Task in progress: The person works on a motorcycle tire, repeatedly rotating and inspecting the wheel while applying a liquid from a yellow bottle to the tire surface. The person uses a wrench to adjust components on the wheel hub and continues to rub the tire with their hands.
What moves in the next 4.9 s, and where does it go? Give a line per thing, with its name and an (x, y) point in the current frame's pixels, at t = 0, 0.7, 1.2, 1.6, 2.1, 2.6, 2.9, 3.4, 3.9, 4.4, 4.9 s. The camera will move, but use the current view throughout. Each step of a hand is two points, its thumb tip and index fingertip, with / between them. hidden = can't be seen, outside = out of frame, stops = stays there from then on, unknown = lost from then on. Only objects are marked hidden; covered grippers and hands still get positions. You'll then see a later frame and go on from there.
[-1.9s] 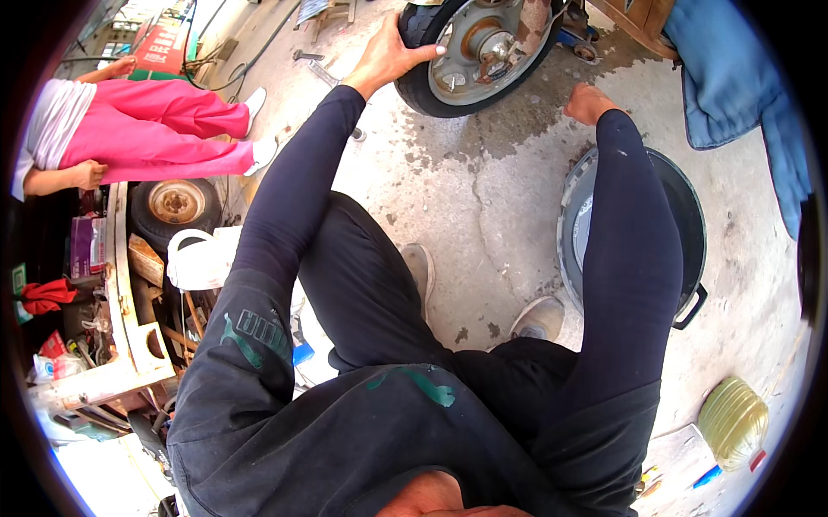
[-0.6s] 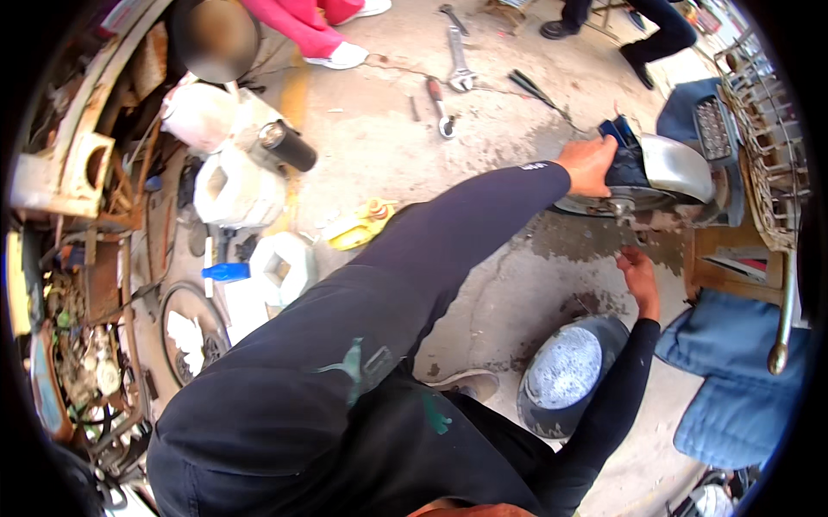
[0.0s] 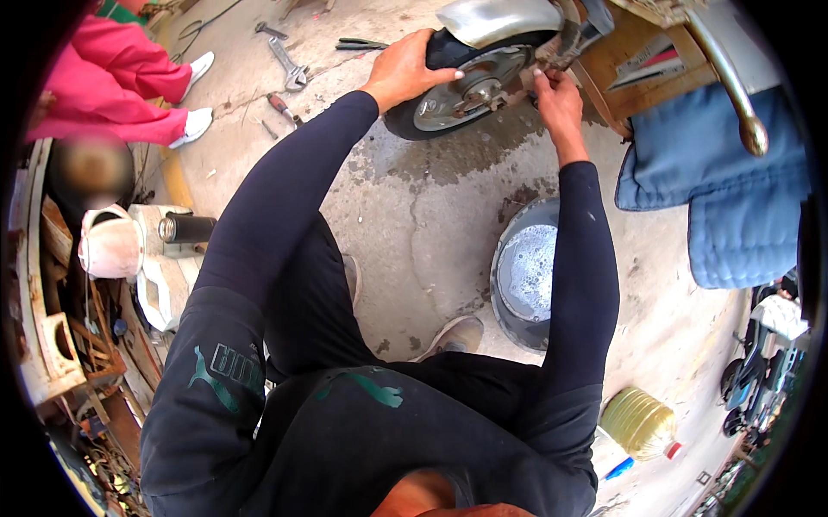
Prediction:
left hand: (458, 75)/(434, 35) (438, 85)/(427, 29) (446, 78)/(430, 33) (417, 32)/(417, 33) (433, 31)/(419, 18) (439, 83)/(419, 33) (440, 83)/(419, 36) (439, 86)/(417, 40) (435, 85)/(414, 39) (436, 85)/(415, 38) (438, 49)/(427, 38)
right hand: (536, 71)/(547, 73) (527, 144)/(532, 149) (532, 139)/(541, 142) (537, 122)/(544, 127) (544, 132)/(552, 133) (539, 130)/(547, 131) (541, 136)/(548, 138) stops

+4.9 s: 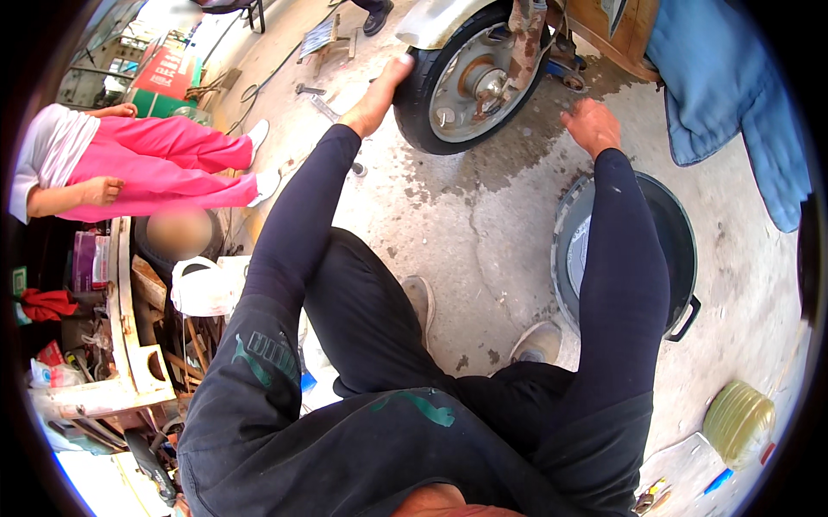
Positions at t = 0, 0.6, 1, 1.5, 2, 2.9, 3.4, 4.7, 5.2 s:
left hand: (417, 65)/(414, 57) (341, 75)/(349, 79) (378, 53)/(377, 63) (431, 108)/(409, 72) (435, 85)/(402, 50) (441, 94)/(406, 61) (433, 88)/(395, 58) (392, 179)/(387, 176) (361, 78)/(371, 87)
right hand: (565, 115)/(576, 116) (566, 116)/(578, 116) (564, 119)/(576, 119) (568, 120)/(580, 119) (567, 119)/(579, 118) (569, 122)/(580, 122) (561, 116)/(573, 113) (563, 124)/(574, 122) (547, 114)/(559, 110)

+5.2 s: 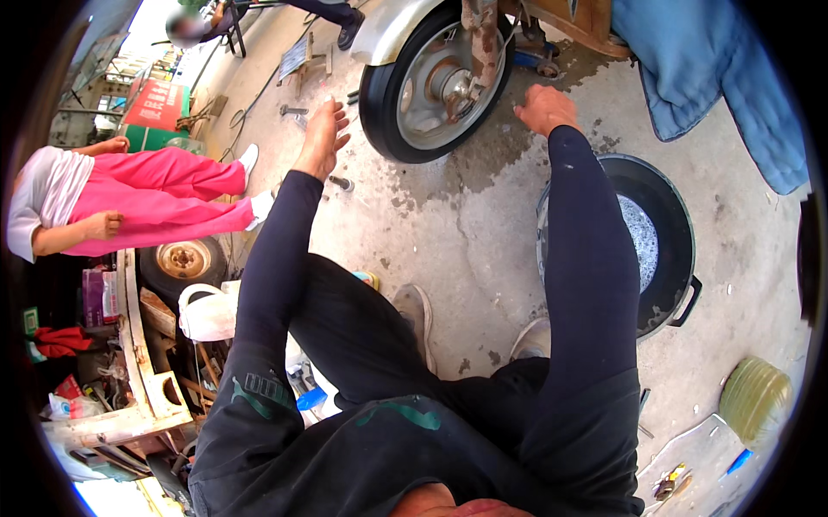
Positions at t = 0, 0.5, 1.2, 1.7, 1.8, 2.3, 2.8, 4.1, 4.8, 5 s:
left hand: (330, 98)/(342, 105) (339, 88)/(368, 94) (322, 91)/(353, 99) (340, 88)/(370, 96) (330, 92)/(363, 93) (398, 113)/(366, 93) (405, 90)/(368, 71) (406, 118)/(383, 98) (407, 87)/(363, 65) (406, 95)/(367, 77)
right hand: (519, 107)/(533, 101) (536, 115)/(548, 107) (536, 115)/(549, 106) (545, 122)/(557, 117) (537, 121)/(550, 114) (530, 118)/(543, 111) (538, 115)/(550, 106) (535, 118)/(549, 112) stops

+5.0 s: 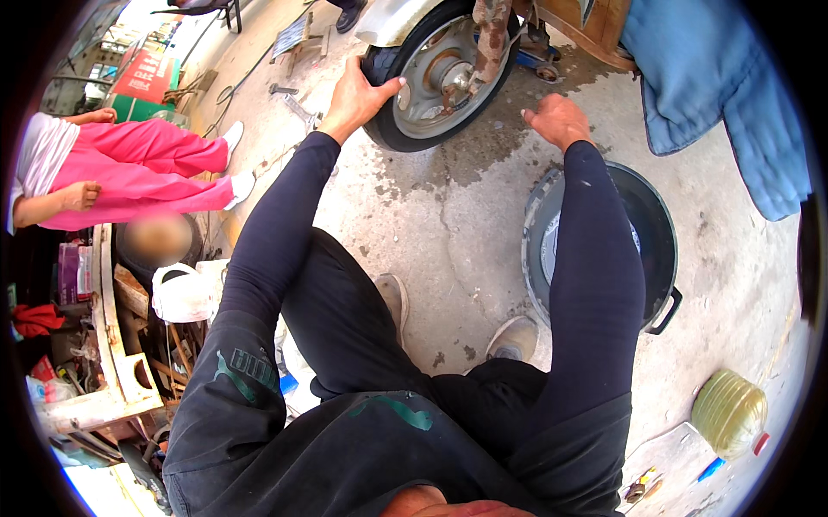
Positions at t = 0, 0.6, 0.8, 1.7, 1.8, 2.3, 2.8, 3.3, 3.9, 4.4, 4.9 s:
left hand: (405, 82)/(367, 59) (413, 80)/(374, 52) (415, 79)/(375, 63) (398, 95)/(380, 74) (395, 93)/(379, 73) (389, 99)/(378, 82) (383, 104)/(375, 89) (385, 109)/(380, 92) (390, 108)/(381, 85) (395, 104)/(362, 70) (407, 93)/(376, 70)
right hand: (528, 114)/(542, 114) (534, 110)/(546, 112) (537, 114)/(551, 116) (534, 117)/(547, 119) (534, 117)/(547, 120) (532, 124)/(545, 117) (535, 137)/(538, 128) (534, 138)/(542, 129) (539, 137)/(552, 147) (544, 145)/(555, 147) (524, 141)/(536, 145)

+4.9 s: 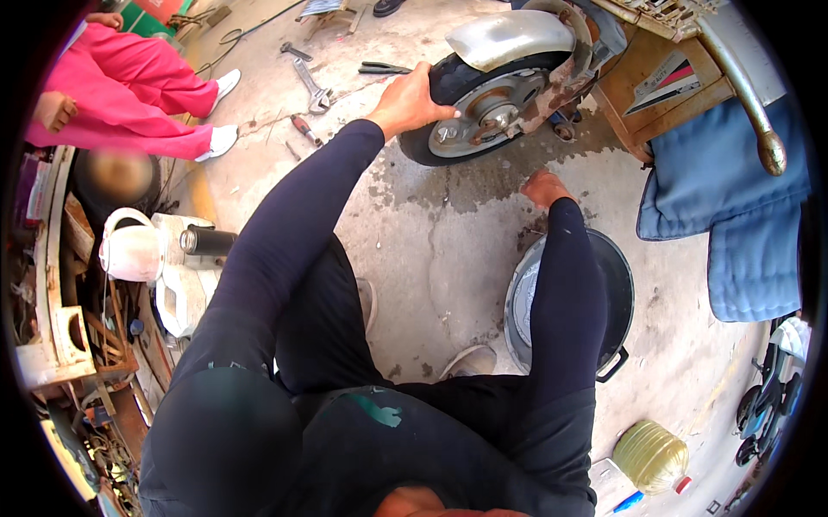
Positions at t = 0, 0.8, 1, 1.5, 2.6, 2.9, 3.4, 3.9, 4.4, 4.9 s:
motorcycle front wheel with black tire: (481, 109) (507, 109) (487, 106) (488, 112) (485, 90) (486, 89) (483, 94) (496, 105) (496, 111) (469, 125)
left hand: (458, 113)/(433, 76) (458, 115)/(455, 69) (442, 110)/(422, 74) (449, 124)/(439, 75) (414, 78)/(392, 40) (410, 73)/(396, 41) (408, 111)/(390, 73) (454, 108)/(436, 75) (468, 161)/(447, 130) (514, 162)/(477, 108)
right hand: (527, 186)/(536, 193) (561, 201)/(558, 196) (546, 191)/(553, 202) (542, 179)/(553, 189) (553, 190)/(552, 183) (551, 189)/(551, 181) (548, 191)/(549, 184) (543, 188)/(550, 188) (547, 192)/(551, 195) (539, 303)/(545, 290)

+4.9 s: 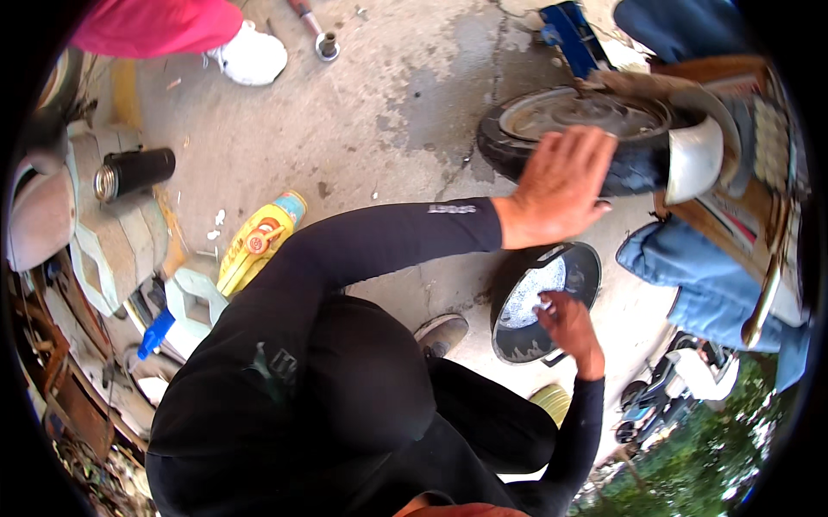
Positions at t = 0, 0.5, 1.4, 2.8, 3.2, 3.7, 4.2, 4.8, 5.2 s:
left hand: (602, 210)/(607, 141) (469, 163)/(481, 133) (479, 118)/(493, 122) (484, 119)/(496, 126) (484, 114)/(495, 127) (480, 110)/(492, 125) (479, 110)/(492, 126) (473, 114)/(486, 123) (467, 117)/(480, 118)
right hand: (539, 310)/(545, 297) (531, 307)/(537, 285) (539, 303)/(544, 283) (533, 309)/(539, 285) stops

